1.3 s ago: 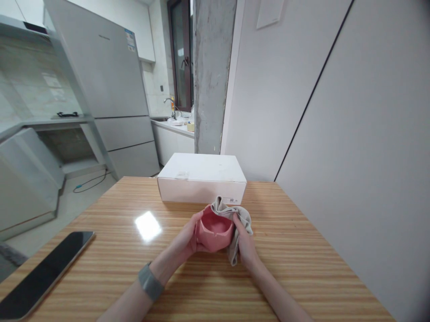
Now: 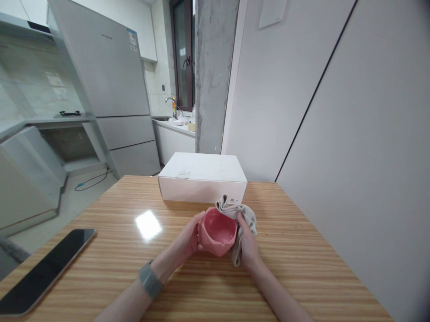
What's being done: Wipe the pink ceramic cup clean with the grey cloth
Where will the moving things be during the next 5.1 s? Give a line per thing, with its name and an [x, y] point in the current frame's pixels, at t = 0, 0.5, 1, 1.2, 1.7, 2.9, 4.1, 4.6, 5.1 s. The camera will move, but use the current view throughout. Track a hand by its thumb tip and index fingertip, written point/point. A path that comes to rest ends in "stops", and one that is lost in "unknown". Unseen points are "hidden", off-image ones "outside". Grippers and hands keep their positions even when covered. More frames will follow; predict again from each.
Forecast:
pink ceramic cup: [218, 232] [213, 225] [222, 237] [218, 234] [219, 225] [212, 219] [215, 220] [207, 215] [211, 217]
grey cloth: [241, 223] [234, 223] [240, 218] [238, 218] [242, 224] [235, 226] [233, 248] [235, 229] [283, 248]
left hand: [206, 213]/[216, 217] [204, 210]/[213, 211] [208, 215]/[218, 224] [207, 215]/[215, 224] [210, 219]/[215, 219] [217, 238]/[202, 200] [223, 243]/[203, 199] [215, 234]/[197, 198] [218, 230]/[202, 204]
right hand: [236, 211]/[229, 208] [231, 216]/[226, 213] [237, 210]/[229, 210] [233, 210]/[227, 209] [238, 216]/[232, 211] [237, 212]/[230, 208] [231, 212]/[217, 210] [242, 213]/[228, 210] [281, 266]/[276, 241]

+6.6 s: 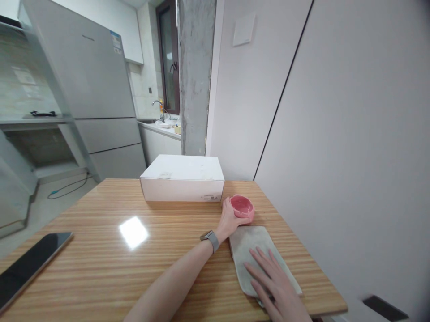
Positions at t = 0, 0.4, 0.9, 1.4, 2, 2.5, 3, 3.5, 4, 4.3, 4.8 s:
left hand: [252, 222]/[237, 200] [216, 242]/[219, 235] [179, 268]/[178, 278] [178, 267]/[177, 277] [177, 268]/[176, 279] [178, 268]/[176, 279] [178, 268]/[176, 279] [178, 268]/[176, 279] [178, 268]/[177, 279] [179, 265]/[177, 276] [247, 227]/[227, 197]
right hand: [254, 285]/[244, 263] [221, 273]/[215, 272] [199, 266]/[200, 279] [200, 266]/[201, 281] [199, 266]/[201, 281] [200, 266]/[201, 281] [199, 266]/[200, 281] [200, 267]/[201, 281] [201, 268]/[201, 281] [201, 268]/[201, 281] [204, 270]/[201, 279]

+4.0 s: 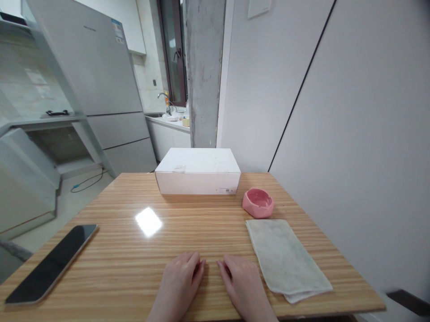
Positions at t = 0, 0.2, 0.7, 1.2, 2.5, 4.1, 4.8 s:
pink ceramic cup: [258, 203] [258, 203] [260, 204] hidden [161, 203] stops
grey cloth: [284, 259] [284, 259] [284, 259] [284, 259] [284, 259] [130, 274] [126, 270]
left hand: [200, 261]/[199, 272] [201, 258]/[199, 269] [270, 222]/[246, 190] unknown
right hand: [223, 261]/[224, 274] [223, 262]/[224, 274] [226, 264]/[224, 272] [227, 264]/[224, 270] [295, 242]/[306, 239] [248, 257]/[244, 256] [222, 257]/[223, 270]

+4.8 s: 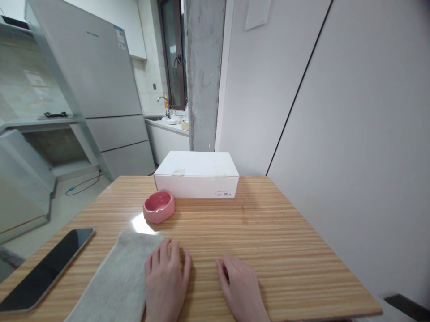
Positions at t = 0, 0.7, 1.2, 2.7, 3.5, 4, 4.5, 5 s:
pink ceramic cup: [159, 207] [159, 207] [159, 207] [159, 207] [196, 205] [203, 206] [200, 207] [200, 207]
grey cloth: [121, 276] [121, 276] [121, 276] [121, 276] [121, 276] [121, 276] [120, 273] [212, 277]
left hand: [186, 252]/[181, 244] [197, 263]/[199, 273] [197, 263]/[198, 274] [194, 258]/[193, 262] [204, 208]/[190, 187] [213, 212]/[198, 188] [148, 279]/[146, 276] [235, 305]/[237, 305]
right hand: [221, 260]/[221, 274] [223, 262]/[221, 270] [221, 261]/[221, 275] [218, 264]/[221, 277] [220, 263]/[221, 276] [220, 262]/[221, 276] [218, 262]/[222, 278] [228, 250]/[217, 262]

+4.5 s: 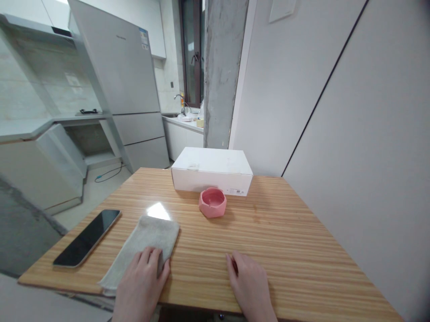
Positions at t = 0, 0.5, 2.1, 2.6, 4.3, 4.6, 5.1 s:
pink ceramic cup: [213, 202] [213, 202] [208, 216] [216, 207] [221, 210] [219, 215] [213, 214]
grey cloth: [143, 251] [224, 265] [224, 210] [229, 203] [237, 206] [233, 210] [229, 216]
left hand: [165, 261]/[162, 258] [244, 297]/[246, 298] [211, 198]/[220, 201] [212, 196]/[224, 192] [215, 195]/[226, 199] [216, 198]/[224, 200] [213, 195]/[224, 202]
right hand: [228, 255]/[231, 271] [239, 246]/[228, 255] [219, 236]/[210, 211] [219, 214]/[213, 201] [226, 218]/[218, 210] [225, 218]/[218, 220] [218, 235]/[210, 218]

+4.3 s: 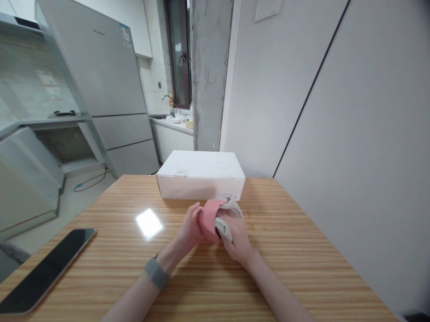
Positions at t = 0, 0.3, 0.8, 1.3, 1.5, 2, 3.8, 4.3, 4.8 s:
pink ceramic cup: [212, 220] [210, 224] [204, 224] [212, 220] [206, 226] hidden [215, 220] [212, 219] [200, 211]
grey cloth: [228, 217] [225, 222] [220, 229] [228, 220] [221, 227] [225, 226] [230, 215] [226, 217] [238, 211]
right hand: [218, 230]/[208, 220] [216, 230]/[209, 232] [209, 251]/[199, 231] [220, 232]/[210, 223] [210, 243]/[202, 232] [214, 239]/[205, 231] [223, 215]/[218, 224] [219, 216]/[215, 223] [251, 196]/[243, 196]

